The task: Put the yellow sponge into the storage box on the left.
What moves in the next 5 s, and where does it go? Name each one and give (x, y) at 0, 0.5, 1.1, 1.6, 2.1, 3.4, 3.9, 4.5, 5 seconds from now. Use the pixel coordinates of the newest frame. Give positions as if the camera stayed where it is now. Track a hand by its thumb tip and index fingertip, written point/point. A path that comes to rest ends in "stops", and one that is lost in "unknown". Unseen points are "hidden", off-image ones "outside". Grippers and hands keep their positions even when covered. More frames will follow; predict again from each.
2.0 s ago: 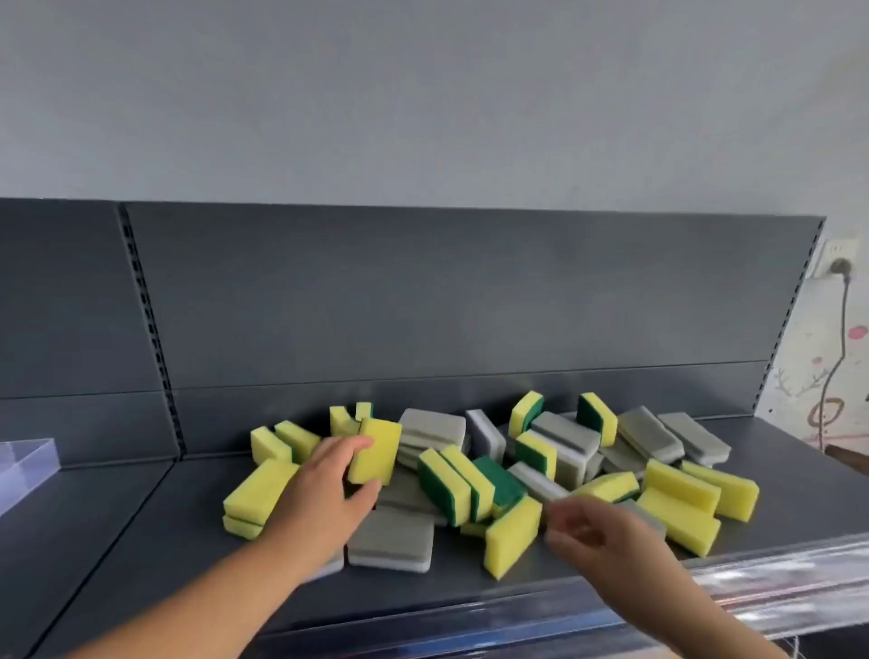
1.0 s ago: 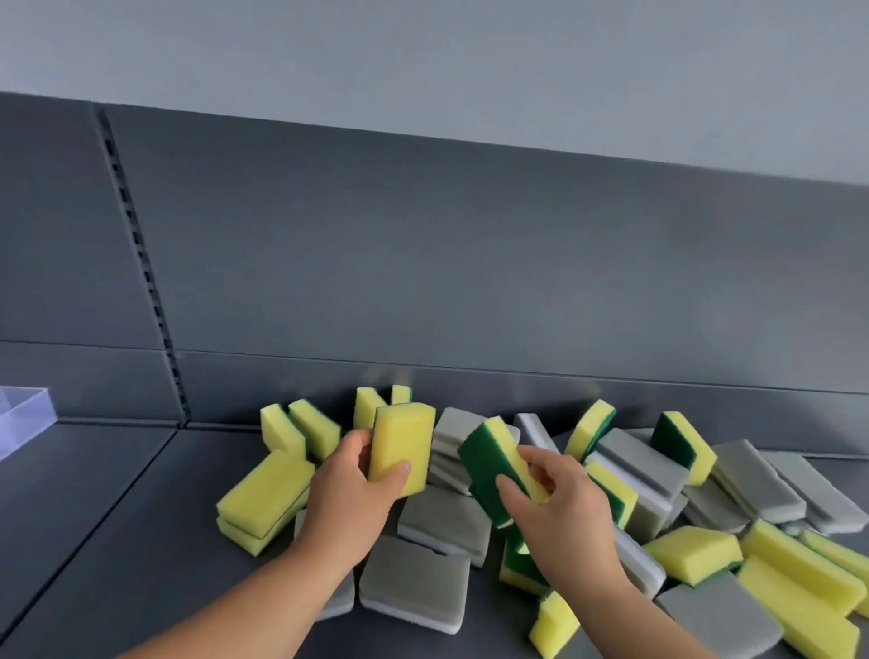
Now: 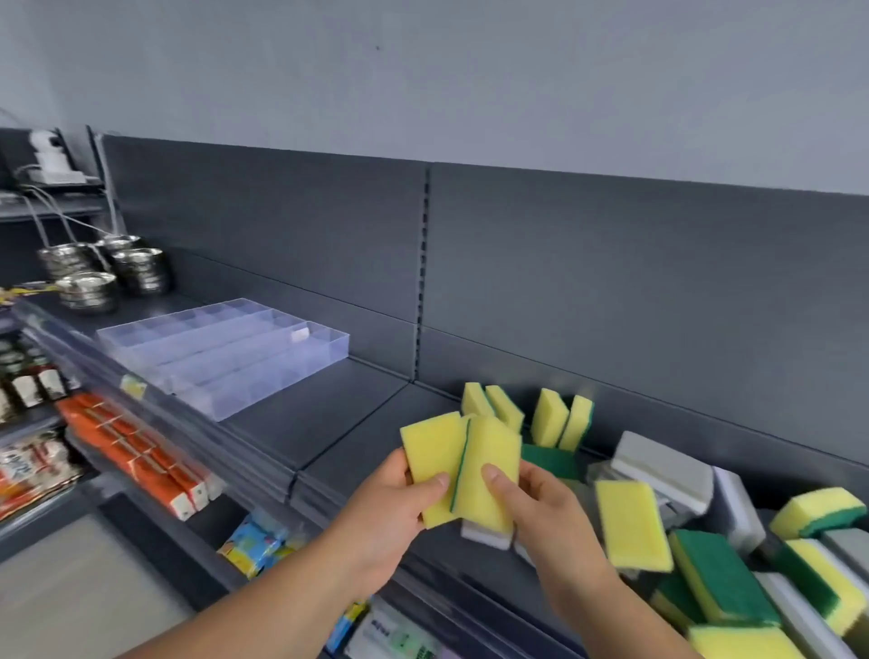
yellow sponge with green pad: (433, 463) (57, 451) outside (127, 291) (218, 275) (240, 299) (244, 295) stops
yellow sponge with green pad: (487, 473) (184, 453) (141, 350) (222, 309) (248, 290) (236, 293) (234, 295) (239, 303) (239, 302)
left hand: (445, 479)/(448, 452) (65, 462)/(80, 441) (9, 356)/(21, 354) (129, 291)/(131, 281) (214, 277)/(220, 270) (230, 303)/(247, 288) (227, 306)/(240, 290) (224, 304)/(237, 296) (226, 304)/(239, 297)
right hand: (483, 469)/(480, 465) (152, 455)/(161, 451) (131, 340)/(131, 340) (221, 300)/(224, 291) (246, 287)/(250, 279) (239, 296)/(234, 283) (235, 292)/(241, 287) (242, 298)/(246, 300) (239, 294)/(254, 291)

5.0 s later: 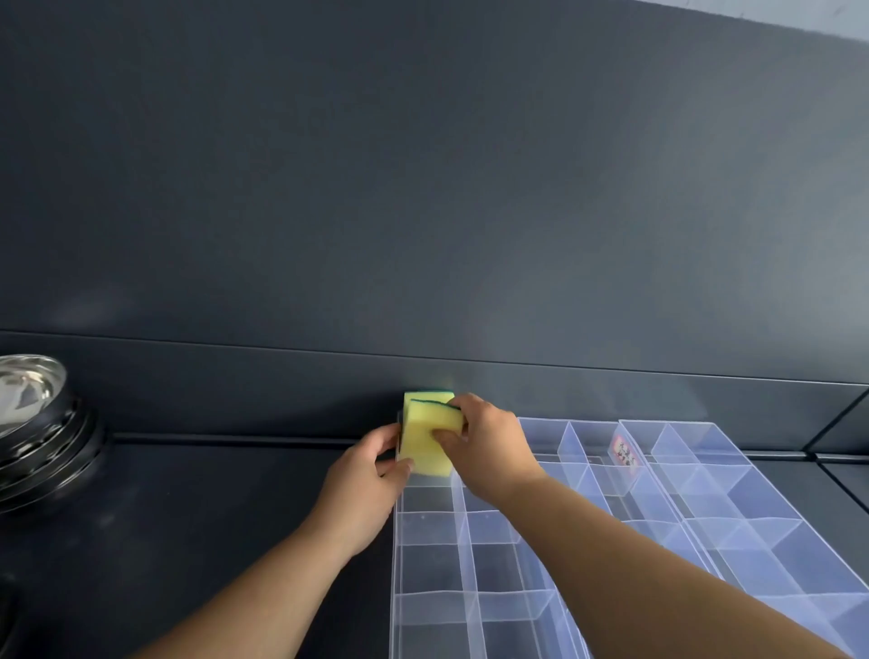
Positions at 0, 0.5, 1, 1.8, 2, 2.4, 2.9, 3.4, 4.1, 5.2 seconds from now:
yellow sponge with green pad: hidden hidden outside outside outside outside outside outside hidden (482, 562)
yellow sponge with green pad: hidden hidden outside outside outside outside outside outside outside (629, 513)
left hand: (410, 456)/(406, 420) (410, 452)/(401, 419) outside/(724, 548) outside outside outside outside outside unknown
right hand: (438, 421)/(445, 396) (447, 449)/(458, 387) outside unknown

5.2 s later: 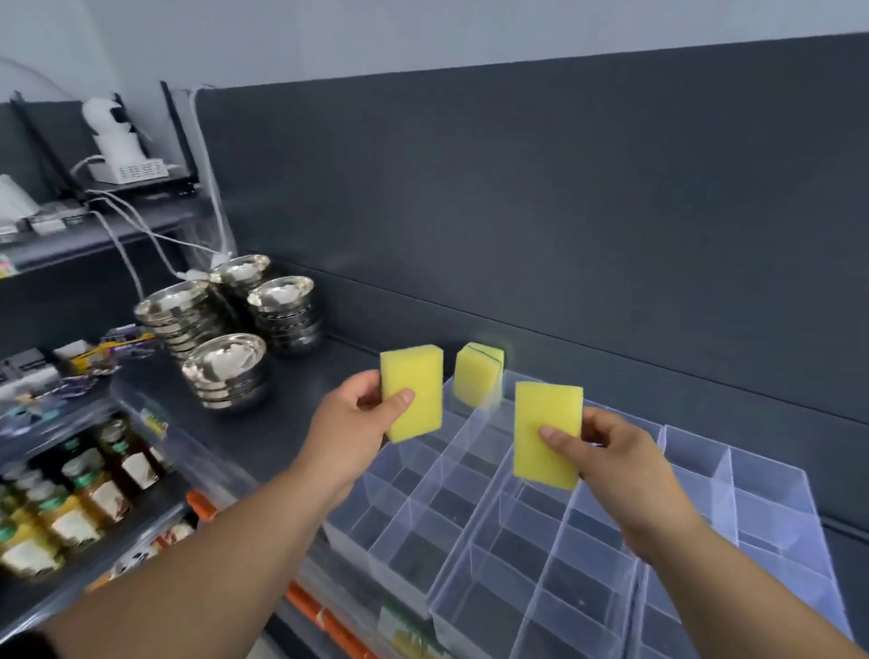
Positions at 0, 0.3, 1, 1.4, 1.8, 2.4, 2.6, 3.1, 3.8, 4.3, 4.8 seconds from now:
yellow sponge with green pad: (411, 391) (449, 364) (457, 369) (449, 366) (457, 367) (469, 379) stops
yellow sponge with green pad: (547, 433) (528, 394) (468, 387) (451, 387) (457, 398) stops
left hand: (409, 391)/(404, 376) (444, 371)/(445, 351) (447, 387)/(456, 372) (450, 375)/(456, 370) (445, 383)/(458, 370) (584, 570)/(604, 505) outside unknown
right hand: (544, 422)/(554, 409) (531, 396)/(537, 381) (484, 394)/(488, 383) (451, 387)/(475, 371) (460, 398)/(488, 379) outside unknown

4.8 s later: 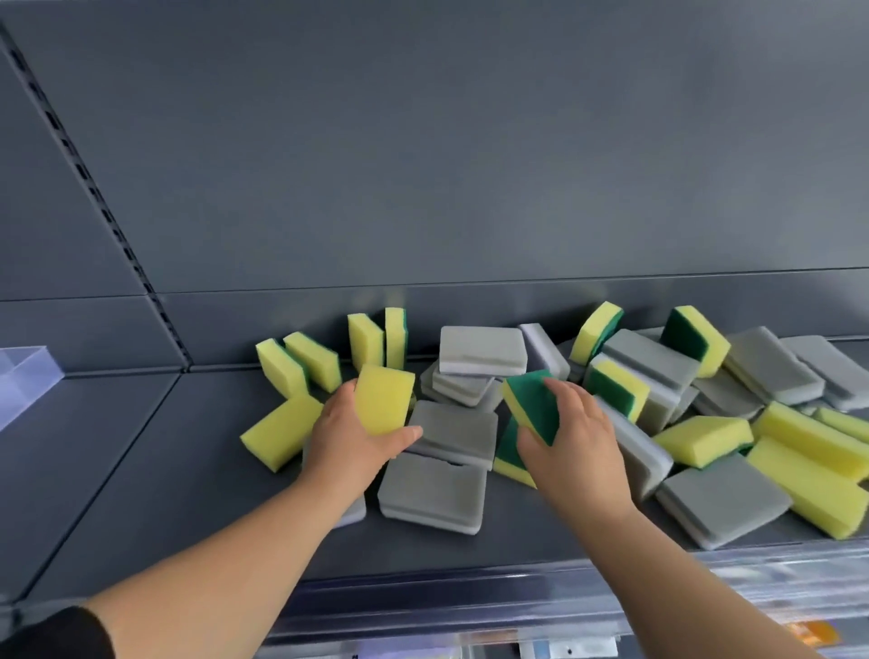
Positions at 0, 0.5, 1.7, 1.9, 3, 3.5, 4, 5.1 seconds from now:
yellow sponge with green pad: (383, 399) (224, 475) outside outside outside outside outside outside
yellow sponge with green pad: (532, 405) (312, 461) outside outside outside outside outside outside
left hand: (421, 425)/(361, 379) (245, 481)/(222, 450) outside outside outside outside outside outside
right hand: (524, 426)/(546, 376) (311, 459)/(304, 457) outside outside outside outside outside outside

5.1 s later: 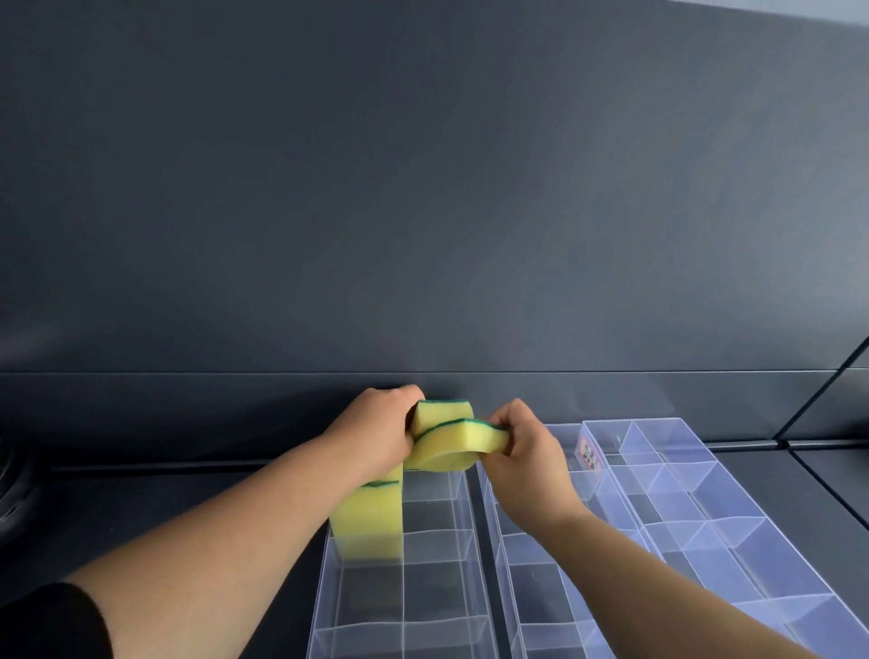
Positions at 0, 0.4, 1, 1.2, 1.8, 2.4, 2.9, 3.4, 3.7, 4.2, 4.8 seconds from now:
yellow sponge with green pad: (456, 444) (437, 459) (438, 442) stops
left hand: (401, 426)/(422, 411) (402, 427)/(422, 388) (385, 417)/(406, 389) (513, 463)/(517, 414) outside outside outside outside outside outside outside
right hand: (498, 452)/(488, 440) (481, 455)/(456, 439) (478, 458)/(489, 410) (624, 522)/(631, 473) unknown

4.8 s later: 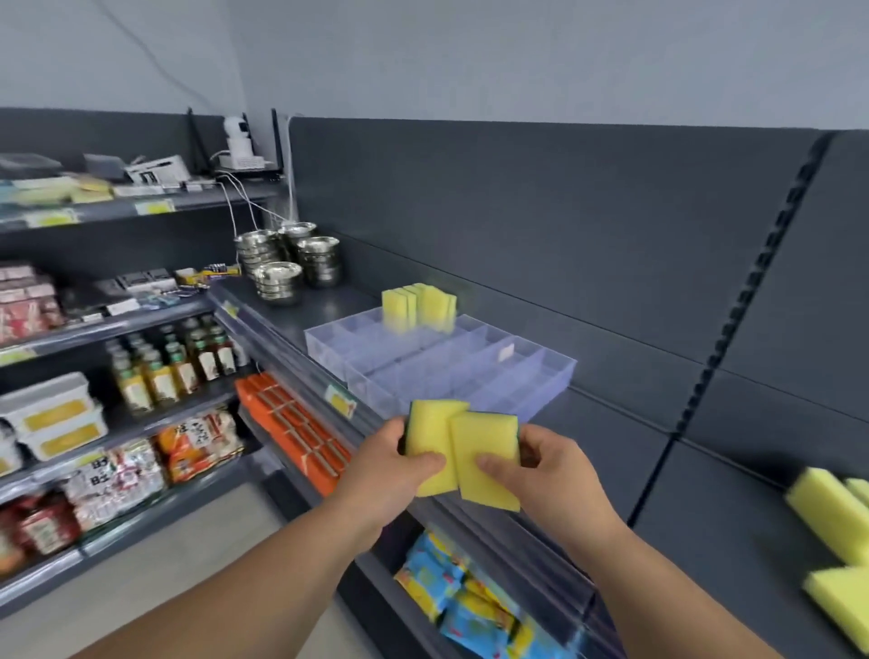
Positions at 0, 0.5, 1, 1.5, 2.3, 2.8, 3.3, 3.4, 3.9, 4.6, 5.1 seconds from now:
yellow sponge with green pad: (433, 444) (410, 333) (376, 287) (424, 304) (430, 305) (430, 305) (430, 305) (430, 305) hidden hidden hidden
yellow sponge with green pad: (486, 459) (451, 347) (429, 305) (432, 304) (415, 314) (414, 317) (414, 317) (414, 317) hidden hidden hidden
left hand: (443, 454)/(439, 432) (417, 324)/(411, 317) (375, 287)/(373, 270) (417, 296)/(426, 284) (402, 306)/(423, 288) (398, 302)/(414, 285) (441, 379)/(469, 357) (446, 431)/(485, 409) outside unknown
right hand: (478, 454)/(485, 447) (451, 337)/(456, 330) (431, 299)/(443, 298) (437, 304)/(443, 297) (426, 317)/(428, 309) (428, 318)/(445, 303) (485, 442)/(514, 445) (502, 526)/(539, 537) unknown

